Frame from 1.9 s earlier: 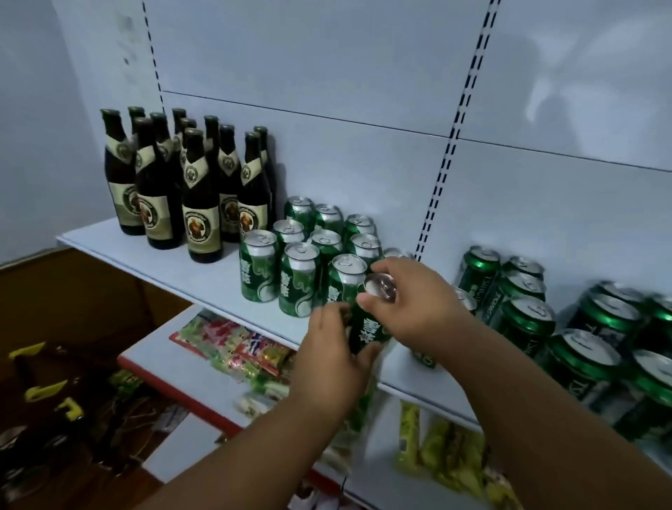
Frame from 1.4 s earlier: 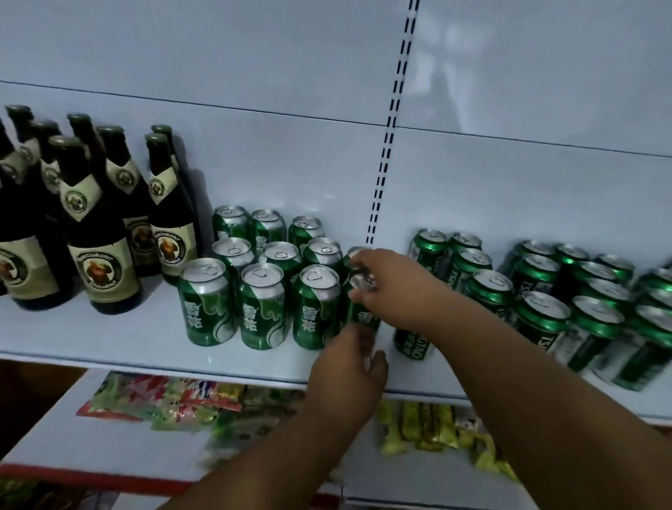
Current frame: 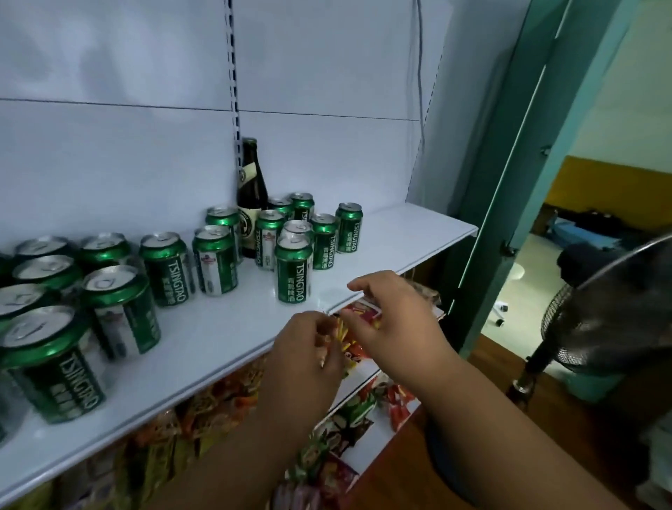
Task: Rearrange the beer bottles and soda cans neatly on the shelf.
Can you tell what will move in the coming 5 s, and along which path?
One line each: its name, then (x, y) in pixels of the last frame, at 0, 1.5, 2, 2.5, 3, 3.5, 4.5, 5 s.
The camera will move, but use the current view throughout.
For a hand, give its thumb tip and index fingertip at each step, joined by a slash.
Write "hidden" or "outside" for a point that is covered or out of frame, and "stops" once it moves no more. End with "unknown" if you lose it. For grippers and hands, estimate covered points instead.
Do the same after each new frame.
green soda can: (298, 233) (317, 257) outside hidden outside outside hidden hidden
left hand: (339, 338)/(335, 327) (350, 268)/(313, 243) unknown
right hand: (342, 312)/(345, 284) (335, 218)/(324, 206) unknown

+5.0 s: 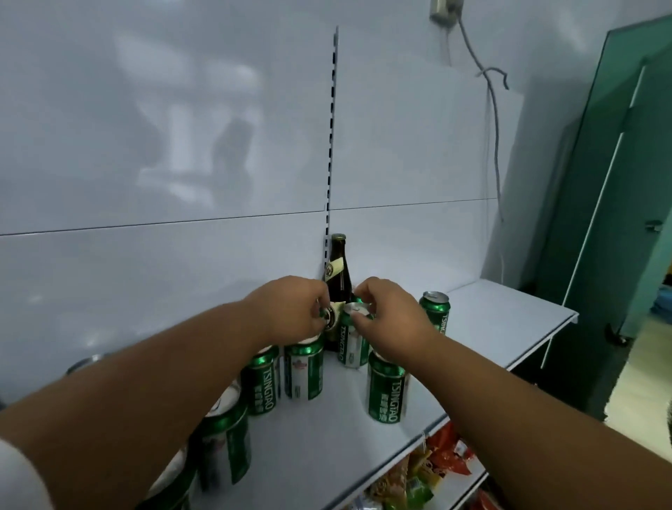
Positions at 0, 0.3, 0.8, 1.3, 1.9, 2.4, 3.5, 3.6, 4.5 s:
brown beer bottle with cream label: (336, 292) (336, 292) (341, 278) (376, 230) (120, 456) hidden hidden hidden hidden
left hand: (324, 319)/(327, 305) (332, 295)/(331, 282) (342, 291)/(327, 271) (384, 271)/(361, 242) outside unknown
right hand: (351, 310)/(353, 291) (354, 274)/(359, 261) (337, 249)/(342, 251) (394, 190)/(392, 198) (126, 330)/(110, 357) unknown

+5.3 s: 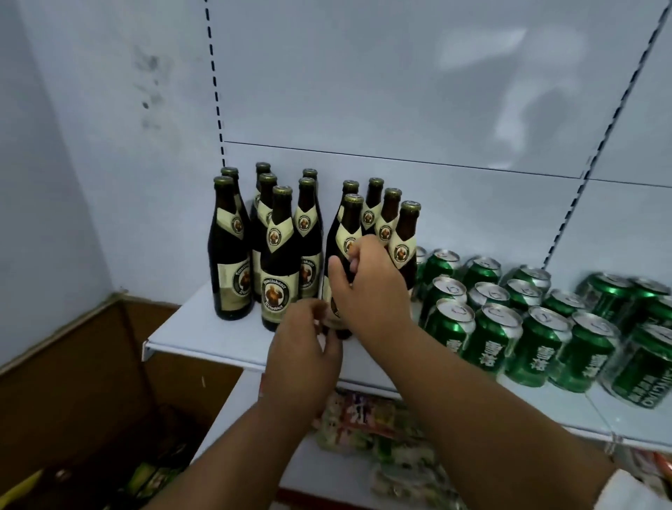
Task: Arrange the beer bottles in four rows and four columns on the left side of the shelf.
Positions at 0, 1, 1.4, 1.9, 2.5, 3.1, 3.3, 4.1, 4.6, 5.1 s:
brown beer bottle with cream label: (237, 216) (237, 216) (237, 216) (237, 216) (237, 216) (228, 228) (226, 224) (242, 234) stops
brown beer bottle with cream label: (259, 216) (254, 201) (252, 195) (244, 202) (234, 194) (195, 165) stops
brown beer bottle with cream label: (262, 231) (262, 231) (262, 231) (262, 231) (262, 231) (260, 223) (263, 223) (270, 211) (272, 207) (269, 205)
left hand: (335, 327)/(329, 307) (201, 221)/(211, 216) (229, 232)/(243, 243) (244, 240)/(253, 235) (244, 245)/(250, 231) (232, 184)/(246, 184) (230, 180)/(241, 181) (246, 187)/(247, 182) (255, 200)/(255, 190) (253, 222)/(254, 197)
right hand: (335, 255)/(352, 262) (222, 156)/(225, 162) (250, 170)/(257, 162) (257, 178)/(262, 172) (252, 176)/(260, 169) (252, 196)/(260, 190) (258, 195)/(264, 191) (273, 188)/(281, 184) (279, 182)/(294, 182) (286, 179)/(298, 175)

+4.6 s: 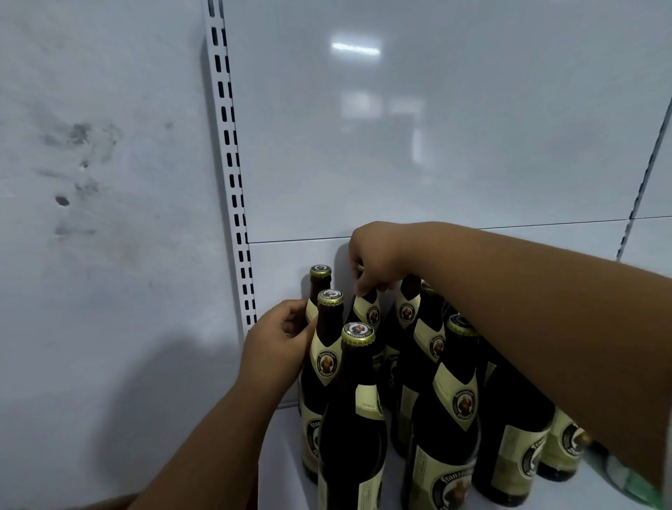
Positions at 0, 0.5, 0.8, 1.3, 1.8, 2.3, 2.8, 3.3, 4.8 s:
brown beer bottle with cream label: (422, 366) (422, 366) (422, 366) (422, 366) (422, 366) (422, 366) hidden hidden (434, 335)
left hand: (321, 321)/(321, 307) (316, 351)/(320, 317) (302, 385)/(308, 351) (308, 388)/(324, 364) (322, 414)/(320, 385) (325, 404)/(320, 378) (320, 436)/(321, 423) (394, 473)/(348, 417) (405, 284)/(418, 277)
right hand: (357, 288)/(369, 283) (366, 282)/(376, 272) (339, 276)/(334, 250) (322, 274)/(316, 256) (320, 320)/(331, 305) (319, 313)/(327, 296) (331, 311)/(337, 307) (344, 347)/(373, 334) (441, 265)/(432, 282)

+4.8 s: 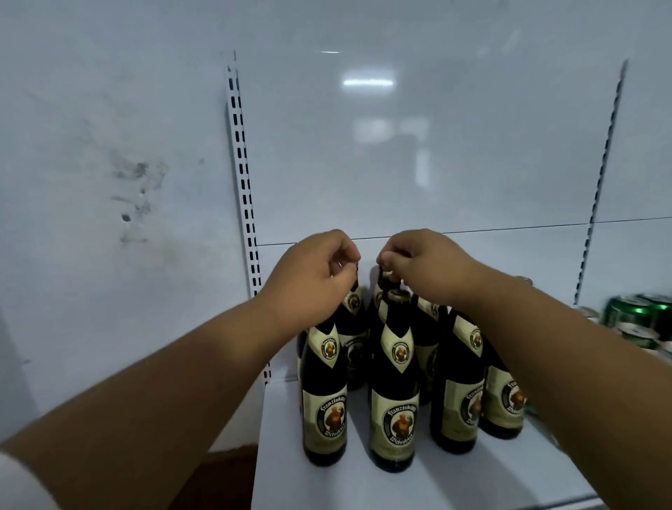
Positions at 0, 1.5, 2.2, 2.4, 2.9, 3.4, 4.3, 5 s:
brown beer bottle with cream label: (395, 384) (395, 384) (375, 378) stops
brown beer bottle with cream label: (391, 310) (358, 344) (352, 324) (350, 319) (346, 305) stops
brown beer bottle with cream label: (383, 314) (383, 314) (383, 314) (383, 314) (383, 314) (389, 310) (420, 299) (420, 299)
brown beer bottle with cream label: (425, 336) (425, 336) (425, 336) (425, 336) (425, 336) (425, 336) (429, 317) (405, 329)
left hand: (352, 264)/(361, 259) (369, 283)/(367, 277) (390, 311)/(393, 307) (386, 311)/(389, 306) (419, 271)/(418, 267) (388, 270)/(396, 266) (435, 280)/(433, 272) (406, 281)/(414, 276)
right hand: (384, 253)/(378, 265) (414, 319)/(383, 323) (383, 381)/(389, 356) (376, 383)/(388, 360) (419, 358)/(404, 334) (416, 328)/(384, 321) (428, 351)/(424, 323) (416, 361)/(410, 335)

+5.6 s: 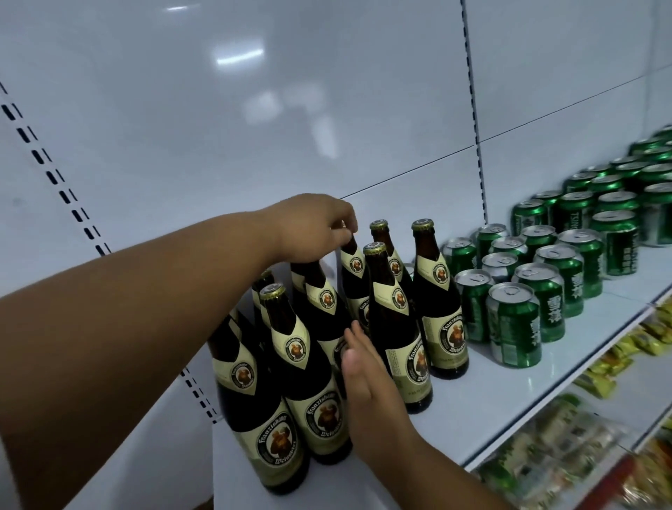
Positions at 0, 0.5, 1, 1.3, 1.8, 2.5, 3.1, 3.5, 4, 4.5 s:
brown beer bottle with cream label: (396, 331) (394, 331) (354, 344) (351, 345) (351, 351) stops
brown beer bottle with cream label: (393, 273) (393, 273) (393, 273) (393, 273) (393, 273) (393, 273) (393, 273) (393, 273) (401, 284) (391, 299)
left hand: (350, 233)/(357, 228) (380, 257)/(360, 258) (339, 271)/(322, 268) (335, 272)/(324, 270) (388, 227)/(388, 221) (346, 225)/(350, 218) (338, 239)/(337, 232) (337, 239)/(335, 232) (391, 220)/(379, 223) (378, 234)/(362, 232)
right hand: (347, 346)/(344, 320) (388, 362)/(410, 338) (350, 382)/(365, 349) (345, 387)/(364, 354) (437, 313)/(454, 299) (420, 219)/(404, 247) (385, 215)/(370, 258) (383, 215)/(367, 261) (397, 251)/(395, 252) (385, 263)/(377, 264)

